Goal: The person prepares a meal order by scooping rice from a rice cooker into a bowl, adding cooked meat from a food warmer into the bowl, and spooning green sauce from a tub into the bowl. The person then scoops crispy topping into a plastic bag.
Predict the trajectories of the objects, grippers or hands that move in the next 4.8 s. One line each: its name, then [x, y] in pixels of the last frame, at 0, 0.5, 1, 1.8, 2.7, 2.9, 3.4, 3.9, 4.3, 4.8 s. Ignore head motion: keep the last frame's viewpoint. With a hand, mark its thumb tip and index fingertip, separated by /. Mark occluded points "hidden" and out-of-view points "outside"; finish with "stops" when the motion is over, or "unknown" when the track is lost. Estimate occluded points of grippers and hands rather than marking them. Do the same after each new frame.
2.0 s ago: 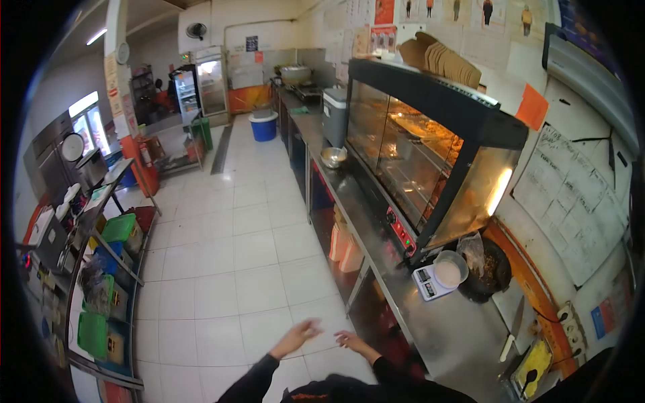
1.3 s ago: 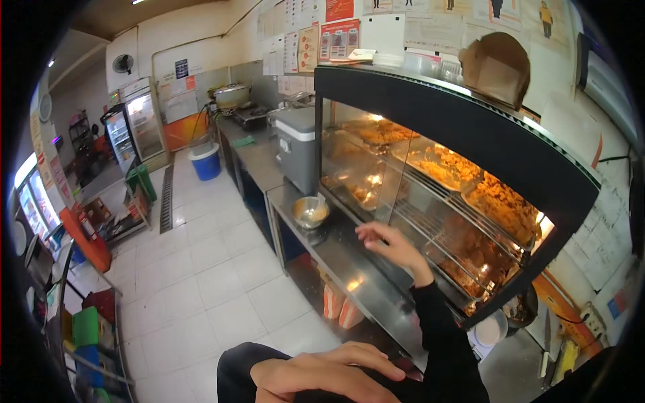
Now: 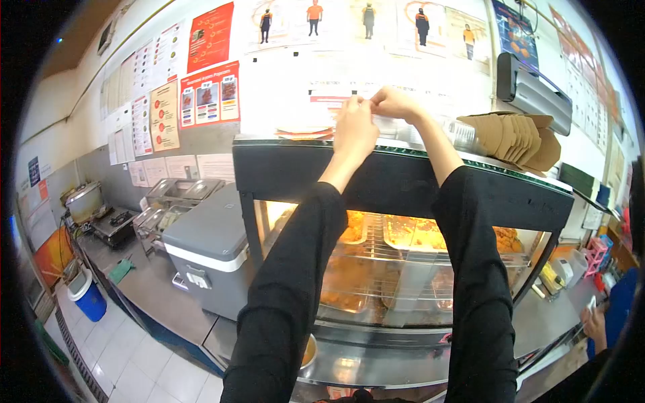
translucent divided plastic insert tray: hidden hidden hidden [313, 329] outside outside outside hidden hidden hidden
stack of translucent plastic insert trays: [385, 127] [388, 124] [381, 108] [368, 81] hidden hidden hidden hidden hidden hidden
left hand: [368, 113]/[372, 103] [377, 118]/[373, 109] [355, 73]/[320, 33] [304, 340]/[294, 325] outside outside outside unknown
right hand: [371, 108]/[371, 107] [380, 98]/[376, 93] [413, 16]/[411, 15] [378, 86]/[381, 73] outside unknown

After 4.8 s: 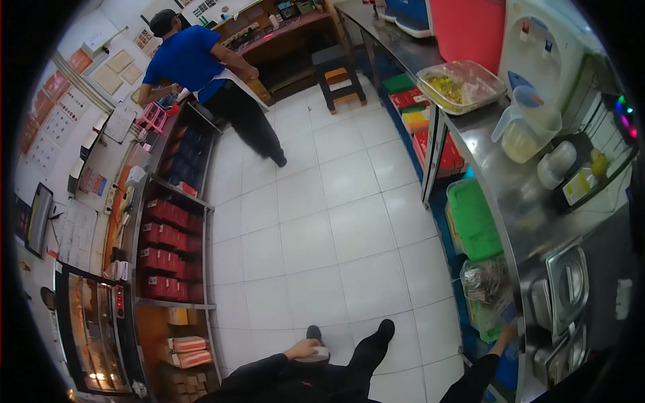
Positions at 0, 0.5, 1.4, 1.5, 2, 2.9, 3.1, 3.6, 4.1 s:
translucent divided plastic insert tray: [314, 355] [316, 350] [256, 362] [254, 363] [309, 352] hidden hidden [454, 320] [461, 315]
plastic bag of stacked paper bowls: [494, 312] [490, 318] [482, 352] [480, 354] [493, 352] [492, 321] [494, 319] [491, 323] [493, 318]
left hand: [317, 351]/[319, 343] [318, 348]/[318, 341] [257, 352]/[263, 351] [255, 353]/[260, 352] [323, 346]/[330, 334] [482, 325]/[481, 322] [482, 323]/[483, 318] [478, 328]/[494, 317] [490, 317]/[489, 315]
right hand: [504, 321]/[516, 319] [512, 322]/[520, 323] [477, 371]/[475, 369] [476, 373]/[474, 371] [494, 374]/[497, 371] [491, 335]/[491, 331] [483, 330]/[491, 326] [500, 324]/[504, 320] [503, 339]/[505, 337]

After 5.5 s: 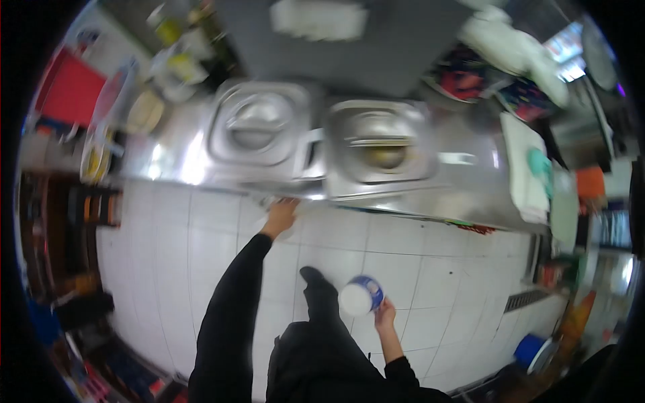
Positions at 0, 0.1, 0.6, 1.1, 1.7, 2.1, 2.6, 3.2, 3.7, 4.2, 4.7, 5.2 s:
translucent divided plastic insert tray: hidden hidden [419, 280] [475, 137] [476, 138] [476, 138] [476, 138] [476, 138] [476, 138] [476, 138] [476, 138] [477, 132]
blue and white paper bowl: [361, 295] [372, 312] [517, 251] [507, 164] stops
teal rice scoop: [540, 165] [540, 165] [540, 165] [540, 165] [609, 108] [584, 105] [585, 112] [600, 126] [623, 126] [580, 145] [555, 154] [560, 159]
left hand: [293, 214]/[299, 197] [294, 227]/[303, 209] [435, 281]/[432, 277] [508, 165]/[513, 154] [588, 137]/[590, 107] [591, 140]/[588, 103] [589, 141]/[586, 103] [588, 140]/[586, 103] [571, 155]/[573, 137] [489, 181]/[482, 165] [476, 164]/[480, 142] [485, 156]/[486, 149]
right hand: [384, 295]/[378, 292] [392, 313]/[389, 310] [518, 269]/[521, 262] [549, 179]/[558, 166] [616, 128]/[618, 124] [593, 116]/[593, 110] [596, 131]/[592, 119] [608, 146]/[605, 135] [625, 149]/[622, 144] [576, 171]/[563, 160] [544, 170]/[543, 146] [541, 157]/[532, 138]

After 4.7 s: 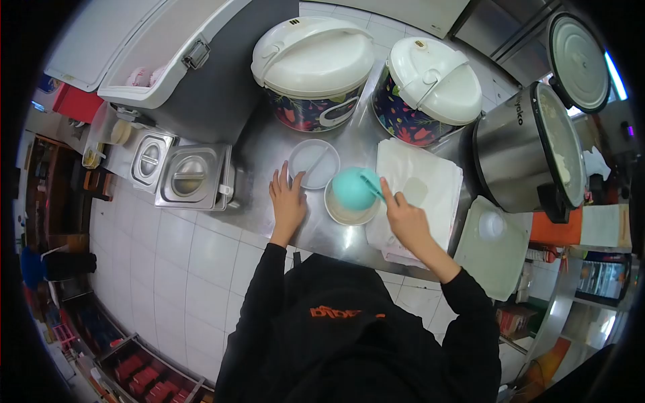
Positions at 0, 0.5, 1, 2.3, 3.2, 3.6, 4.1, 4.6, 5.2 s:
translucent divided plastic insert tray: [313, 164] [290, 164] [315, 175] [233, 389] [187, 402] outside outside outside outside
blue and white paper bowl: [351, 203] [351, 203] [351, 203] [242, 354] [191, 395] outside outside outside outside
teal rice scoop: [357, 188] [351, 196] [402, 181] outside hidden hidden hidden hidden hidden
left hand: [301, 193]/[305, 173] [293, 187]/[292, 181] [320, 208]/[320, 200] outside outside outside outside outside outside
right hand: [396, 208]/[387, 178] [388, 191]/[374, 169] [427, 194]/[421, 164] [249, 379]/[226, 357] [179, 397]/[179, 396] outside outside outside outside

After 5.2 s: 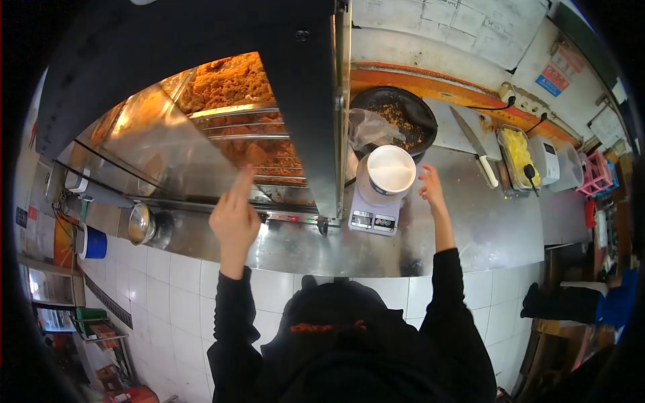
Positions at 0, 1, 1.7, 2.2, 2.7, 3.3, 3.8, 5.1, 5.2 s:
sliding glass warmer door: [173, 146] [119, 171] stops
square steel pan of cooked meat: hidden hidden hidden [162, 166] [160, 194] [282, 266] [294, 260] [288, 253] [288, 253]
square steel pan lid: hidden hidden hidden [160, 148] [158, 182] [278, 263] [289, 258] [234, 252] [230, 250]
black ladle: hidden hidden hidden hidden [161, 171] [161, 171] [281, 244] [262, 242] [260, 247]
left hand: [244, 203]/[253, 166] [153, 175]/[159, 173] [153, 217]/[161, 216] [132, 163]/[149, 164] [143, 213]/[149, 213] [275, 295]/[274, 297] [311, 285]/[310, 290] [229, 252]/[230, 247] [225, 250]/[226, 246]
right hand: [417, 174]/[423, 165] [291, 292]/[278, 281] [176, 125]/[177, 121] [184, 140]/[185, 144] [201, 183]/[203, 189] [325, 265]/[326, 266] [313, 245]/[310, 241] [326, 251]/[323, 243] [321, 249]/[318, 243]

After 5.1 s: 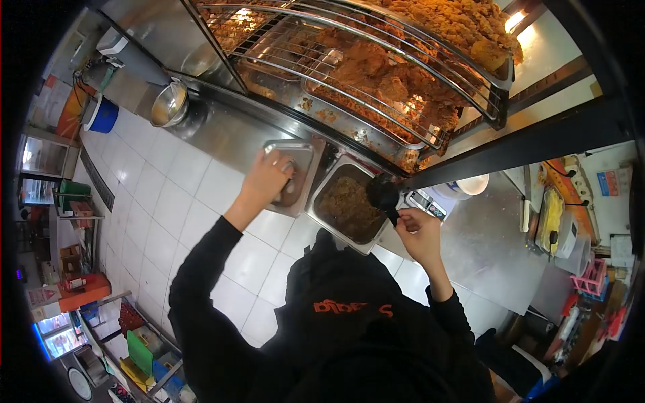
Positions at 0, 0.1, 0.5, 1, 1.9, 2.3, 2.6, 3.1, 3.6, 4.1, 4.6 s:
square steel pan lid: [287, 176] [279, 171] [278, 159] stops
black ladle: [384, 193] [372, 196] [347, 183] [321, 184] [336, 197] [397, 211] [487, 199] [493, 178] [499, 178] [464, 211] [364, 206]
left hand: [282, 174]/[285, 169] [274, 169]/[276, 165] [274, 158]/[279, 154] [307, 211]/[308, 208] [304, 209]/[307, 205] [299, 204]/[304, 201] [278, 188]/[285, 188] [286, 196]/[293, 194] [283, 196]/[288, 193] [266, 173]/[269, 157] [274, 164]/[280, 156]
right hand: [400, 220]/[400, 211] [393, 215]/[392, 208] [366, 208]/[365, 200] [350, 212]/[344, 205] [386, 203]/[381, 200] [429, 228]/[424, 224] [495, 218]/[493, 213] [500, 193]/[499, 185] [501, 192]/[499, 187] [464, 229]/[462, 221] [380, 225]/[372, 216]

